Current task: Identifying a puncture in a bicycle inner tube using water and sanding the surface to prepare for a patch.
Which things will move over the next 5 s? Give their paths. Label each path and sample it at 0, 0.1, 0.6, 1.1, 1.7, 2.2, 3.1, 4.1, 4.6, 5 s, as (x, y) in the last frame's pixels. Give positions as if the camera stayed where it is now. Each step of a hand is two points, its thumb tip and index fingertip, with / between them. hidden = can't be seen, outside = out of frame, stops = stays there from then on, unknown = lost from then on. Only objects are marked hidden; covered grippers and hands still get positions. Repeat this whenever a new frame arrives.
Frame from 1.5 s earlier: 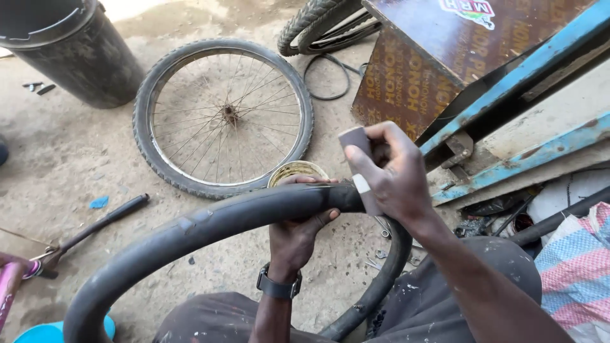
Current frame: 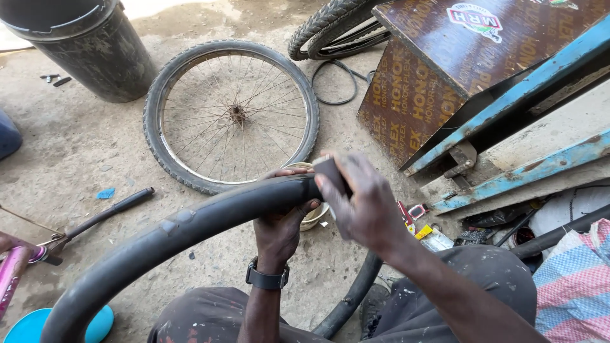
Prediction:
black bicycle inner tube: (246, 207) (241, 205) (248, 207) (257, 217) (269, 224) (268, 221) (259, 210) (245, 202) (262, 208) (260, 206)
sandpaper roll with white tape: (334, 186) (340, 219) (334, 182) (340, 191) (344, 193) (344, 188) (356, 203) (363, 196) (350, 178) (345, 194)
left hand: (324, 203)/(293, 176) (318, 200)/(288, 175) (327, 201)/(294, 174) (333, 199)/(299, 179) (331, 206)/(303, 183) (339, 197)/(306, 182) (332, 194)/(294, 177) (319, 202)/(291, 171) (331, 207)/(299, 179) (333, 197)/(300, 174)
right hand: (321, 180)/(319, 158) (327, 201)/(326, 177) (321, 177)/(331, 168) (328, 174)/(340, 171) (338, 174)/(345, 171) (331, 172)/(345, 173) (350, 173)/(359, 171) (355, 193)/(360, 179) (339, 177)/(342, 168) (336, 183)/(345, 179)

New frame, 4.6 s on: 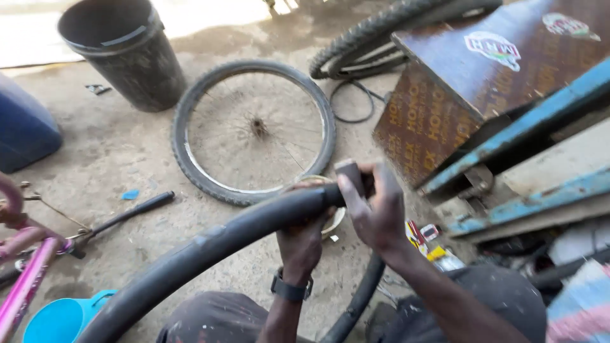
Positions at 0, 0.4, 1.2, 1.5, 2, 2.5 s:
black bicycle inner tube: (267, 216) (266, 214) (268, 228) (250, 211) (246, 211) (261, 229)
sandpaper roll with white tape: (353, 191) (348, 207) (371, 202) (372, 215) (363, 224) (348, 189)
left hand: (333, 218)/(304, 190) (336, 209)/(306, 185) (340, 226)/(308, 192) (324, 223)/(300, 187) (317, 228)/(293, 188) (332, 226)/(306, 196)
right hand: (342, 189)/(345, 181) (339, 195)/(348, 192) (364, 181)/(373, 169) (362, 197)/(368, 183) (354, 209)/(359, 196) (341, 186)/(350, 177)

